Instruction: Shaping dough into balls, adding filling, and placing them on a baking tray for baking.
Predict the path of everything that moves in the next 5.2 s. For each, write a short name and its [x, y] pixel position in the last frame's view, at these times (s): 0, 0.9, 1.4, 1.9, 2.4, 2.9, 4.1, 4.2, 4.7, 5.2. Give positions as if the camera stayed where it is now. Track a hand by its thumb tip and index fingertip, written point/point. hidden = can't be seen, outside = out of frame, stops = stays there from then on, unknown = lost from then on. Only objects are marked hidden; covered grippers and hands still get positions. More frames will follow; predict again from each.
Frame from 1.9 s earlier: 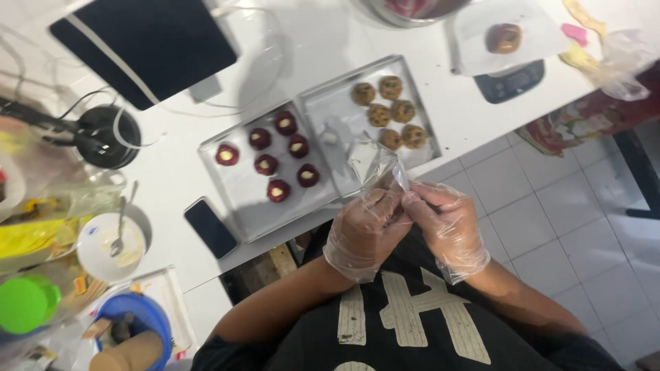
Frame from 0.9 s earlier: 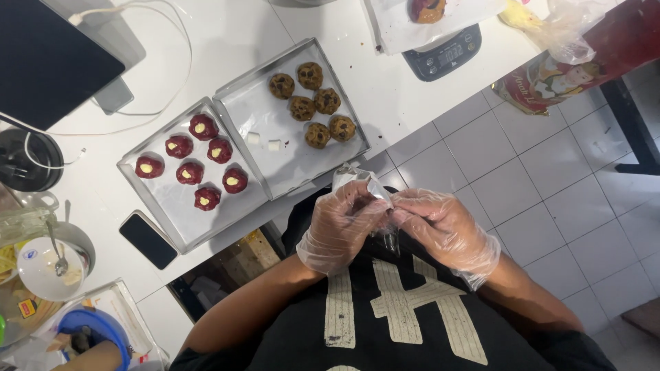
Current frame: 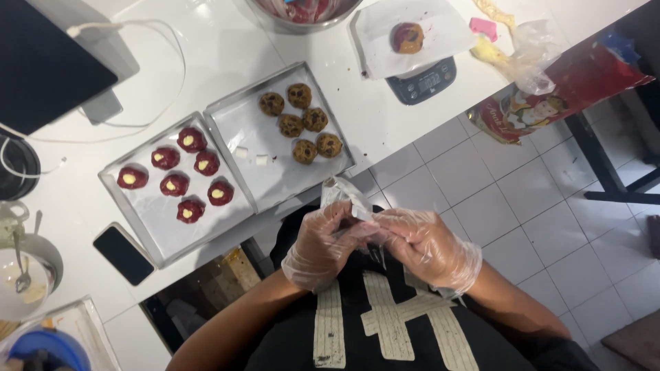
silver foil pouch: [349, 202] [345, 211] [353, 185] [322, 154] [233, 93] [164, 54] [157, 159] [165, 179] [103, 301] outside
left hand: [381, 223]/[370, 225] [370, 232]/[353, 246] [345, 221]/[338, 226] [265, 134]/[334, 92] [166, 50]/outside [149, 71]/outside [146, 154]/[176, 131] [144, 182]/[167, 154] [84, 347]/[47, 342] outside
right hand: [376, 234]/[367, 232] [370, 238]/[368, 240] [399, 199]/[396, 192] [361, 212]/[350, 207] [300, 136]/[281, 135] [295, 111]/[255, 122] [200, 187]/[168, 167] [205, 189]/[188, 181] [140, 247]/[135, 251] [58, 344]/[48, 353]

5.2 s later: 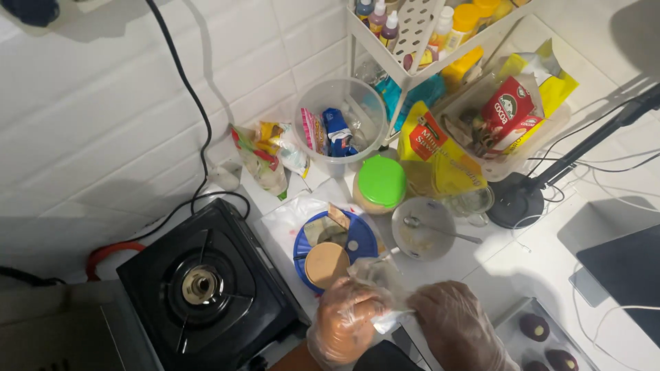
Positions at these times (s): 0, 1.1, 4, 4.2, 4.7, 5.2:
silver foil pouch: [379, 289] [288, 72] [336, 138] [336, 138] hidden hidden
dark chocolate piping bag: hidden hidden [580, 131] [610, 361] outside outside
left hand: [387, 310]/[392, 312] [248, 89]/[238, 93] [379, 304]/[370, 265] outside/[589, 345] outside outside
right hand: [418, 317]/[407, 306] [457, 229]/[462, 234] [613, 126]/[600, 132] outside/[635, 369] outside outside

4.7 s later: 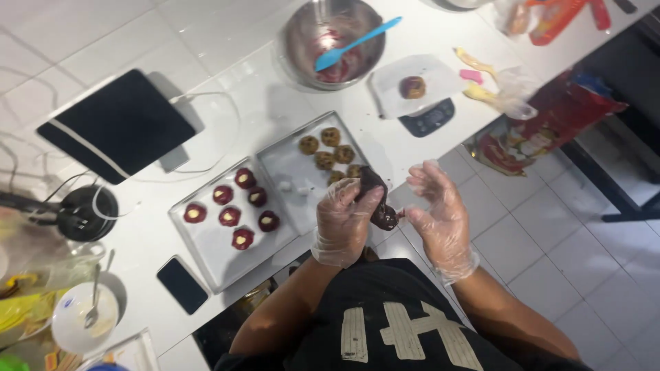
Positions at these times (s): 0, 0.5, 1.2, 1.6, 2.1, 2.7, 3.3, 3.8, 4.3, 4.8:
dark chocolate piping bag: [375, 199] [437, 191] [461, 120] [561, 85] [582, 66] [646, 13] outside outside [659, 100] [620, 90]
left hand: [384, 188]/[377, 196] [455, 190]/[444, 190] [466, 110]/[469, 110] [561, 70]/[559, 77] [585, 53]/[574, 57] [658, 4]/[659, 5] outside outside [603, 87]/[588, 97] [540, 139]/[529, 150]
right hand: [403, 210]/[414, 169] [434, 190]/[444, 179] [659, 14]/[659, 8] [603, 6]/outside [612, 5]/[611, 2] outside outside outside outside/[658, 102] [627, 89]/[615, 94]

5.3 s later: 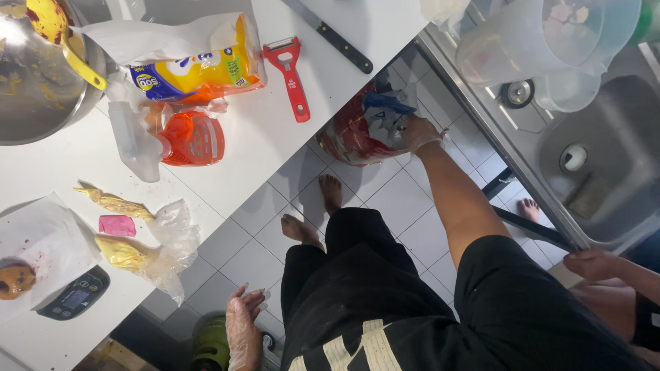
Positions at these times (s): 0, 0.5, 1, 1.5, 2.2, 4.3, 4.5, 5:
dark chocolate piping bag: [402, 128] [400, 124] [383, 159] [209, 314] [51, 261] outside outside [56, 241]
white parchment paper sheet: [36, 260] [36, 260] [36, 260] [36, 260] [36, 260] [36, 260] [36, 260] outside
left hand: [233, 300]/[245, 287] [231, 311]/[243, 299] [223, 317]/[232, 302] outside outside unknown
right hand: [403, 129]/[406, 126] [399, 124]/[401, 127] [381, 163]/[381, 146] [221, 302]/[225, 292] [70, 254]/[83, 243] outside [117, 359]/[117, 366] [82, 238]/[84, 233]

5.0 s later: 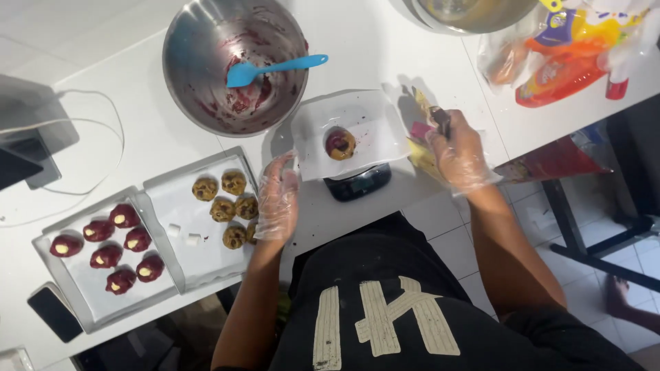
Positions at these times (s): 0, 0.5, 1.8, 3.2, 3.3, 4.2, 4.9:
dark chocolate piping bag: [441, 121] hidden [406, 97] stops
red and tan dough ball: [339, 144] [339, 144] [391, 123] [318, 284] [316, 283] [262, 309] [271, 301]
white parchment paper sheet: [349, 134] [341, 131] [347, 140] [358, 148] stops
left hand: [292, 169]/[295, 150] [304, 162]/[297, 168] [332, 160]/[330, 157] [315, 232]/[341, 239] [313, 237]/[334, 244] [267, 259]/[281, 258] [273, 255]/[288, 254]
right hand: [433, 131]/[437, 126] [368, 116]/[378, 79] [402, 98]/[383, 106] [295, 313]/[317, 294] [300, 304]/[317, 293] [259, 316]/[246, 281] [259, 298]/[276, 282]

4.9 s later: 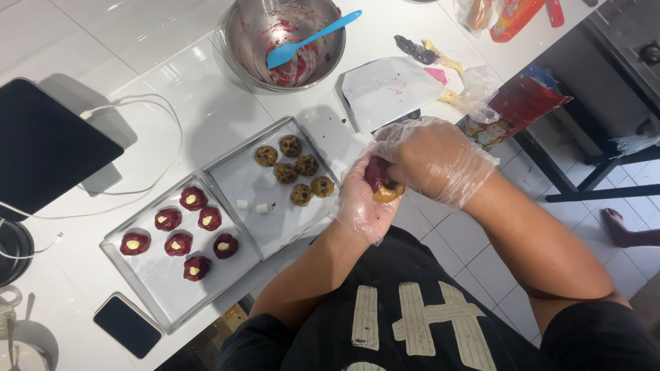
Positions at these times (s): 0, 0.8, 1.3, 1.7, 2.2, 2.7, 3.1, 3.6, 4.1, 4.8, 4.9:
red and tan dough ball: [385, 179] [385, 204] [376, 187] [379, 190] [379, 181] [383, 171] [376, 172] [372, 183] [372, 191] stops
left hand: [370, 150]/[381, 148] [380, 170]/[391, 173] [351, 158]/[388, 157] [363, 163]/[386, 158] [346, 163]/[378, 144] [354, 158]/[379, 149] [346, 164]/[371, 151] [340, 165]/[372, 156] [346, 163]/[380, 158] [362, 165]/[384, 161] [364, 166]/[386, 164]
right hand: [381, 166]/[387, 157] [381, 194]/[388, 183] [399, 209]/[385, 180] [377, 229]/[382, 197] [378, 210]/[375, 183] [375, 191]/[379, 184] [363, 187]/[373, 180] [389, 223]/[380, 184] [371, 223]/[373, 198] [378, 219]/[377, 201] [378, 223]/[376, 202]

